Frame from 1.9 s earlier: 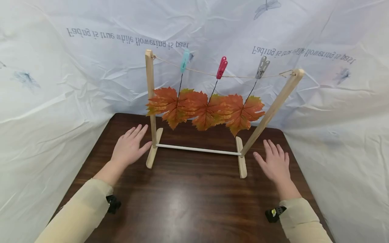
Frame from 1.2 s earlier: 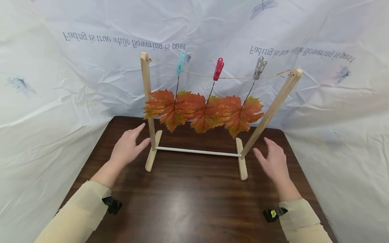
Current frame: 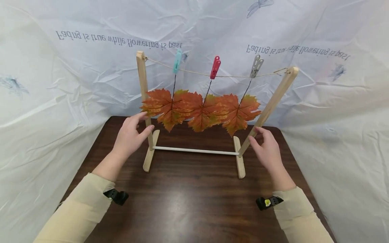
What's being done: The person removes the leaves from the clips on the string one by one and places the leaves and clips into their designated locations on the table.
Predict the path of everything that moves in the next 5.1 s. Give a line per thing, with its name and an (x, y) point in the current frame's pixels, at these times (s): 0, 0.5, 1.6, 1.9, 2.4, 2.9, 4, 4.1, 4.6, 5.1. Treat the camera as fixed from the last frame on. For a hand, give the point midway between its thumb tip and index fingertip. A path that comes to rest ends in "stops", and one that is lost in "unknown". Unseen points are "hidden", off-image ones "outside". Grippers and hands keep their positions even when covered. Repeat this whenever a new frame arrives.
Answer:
left hand: (149, 119) (154, 112) (168, 96) (170, 92) (175, 87) (177, 83) (177, 86) stops
right hand: (255, 132) (249, 123) (226, 102) (220, 100) (214, 93) (209, 87) (194, 73) (192, 70) (186, 60) (178, 53)

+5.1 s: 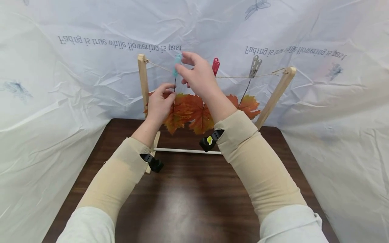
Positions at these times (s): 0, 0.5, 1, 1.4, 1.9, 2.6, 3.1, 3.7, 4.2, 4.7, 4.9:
orange maple leaf: (173, 113) (171, 114) (171, 113) (171, 114) (170, 114) (170, 123) (169, 127) (168, 131) (165, 137) (164, 140) (163, 142)
teal clothespin: (177, 65) (177, 66) (178, 65) (180, 63) (181, 61) (182, 62) (181, 72) (184, 87) (186, 100) (193, 107) (196, 110)
left hand: (176, 88) (176, 88) (175, 87) (176, 86) (174, 89) (173, 98) (170, 102) (169, 108) (166, 114) (165, 118) (165, 119)
right hand: (178, 56) (175, 53) (176, 55) (180, 54) (182, 52) (184, 56) (183, 67) (186, 80) (188, 93) (196, 101) (198, 104)

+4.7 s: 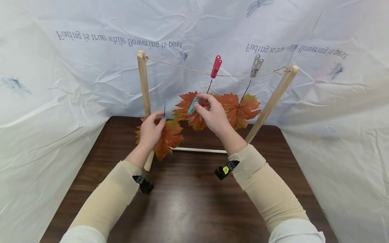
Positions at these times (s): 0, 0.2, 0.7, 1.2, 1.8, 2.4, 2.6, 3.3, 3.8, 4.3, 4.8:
orange maple leaf: (163, 138) (162, 140) (160, 144) (156, 147) (154, 154) (152, 158) (151, 161) (148, 164) (146, 167) stops
teal clothespin: (193, 105) (196, 108) (203, 114) (209, 121) (216, 131) (218, 143) (219, 146) (220, 158) (221, 164) (221, 167) (220, 168)
left hand: (165, 116) (164, 117) (164, 122) (164, 128) (166, 139) (167, 147) (167, 149) (167, 156) (167, 160) (169, 164) (169, 164)
right hand: (196, 99) (198, 102) (204, 110) (211, 115) (219, 127) (222, 141) (223, 144) (225, 157) (226, 163) (226, 168) (226, 171)

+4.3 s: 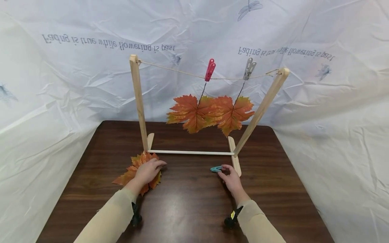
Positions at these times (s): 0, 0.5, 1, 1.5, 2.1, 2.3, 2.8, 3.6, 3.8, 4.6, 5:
left hand: (164, 168) (165, 168) (164, 168) (164, 169) (164, 167) (164, 165) (163, 157) (164, 145) (166, 141) (168, 129) (168, 125)
right hand: (222, 170) (221, 173) (222, 175) (222, 174) (224, 173) (225, 172) (229, 164) (231, 153) (232, 149) (236, 139) (241, 136)

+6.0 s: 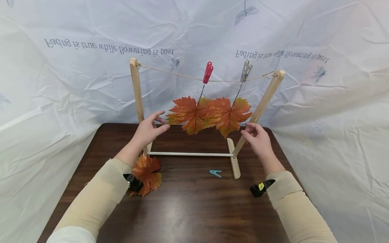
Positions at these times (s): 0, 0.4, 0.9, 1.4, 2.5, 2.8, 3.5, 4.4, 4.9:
left hand: (168, 118) (170, 113) (171, 108) (178, 106) (189, 96) (193, 94) (200, 93) (208, 93) (207, 94)
right hand: (246, 128) (247, 124) (246, 121) (242, 116) (231, 103) (229, 97) (221, 77) (211, 67) (209, 63)

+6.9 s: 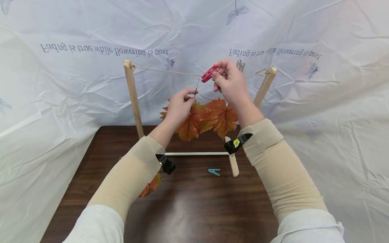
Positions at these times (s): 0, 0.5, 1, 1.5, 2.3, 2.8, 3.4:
orange maple leaf: (190, 121) (185, 126) (182, 135) (174, 142) (164, 155) (155, 163) (147, 170)
red clothespin: (210, 74) (206, 85) (206, 101) (210, 113) (213, 131) (219, 139) (219, 147)
left hand: (199, 93) (194, 100) (190, 109) (185, 116) (178, 128) (170, 138) (166, 147)
right hand: (215, 68) (211, 81) (213, 96) (217, 110) (220, 129) (226, 138) (226, 147)

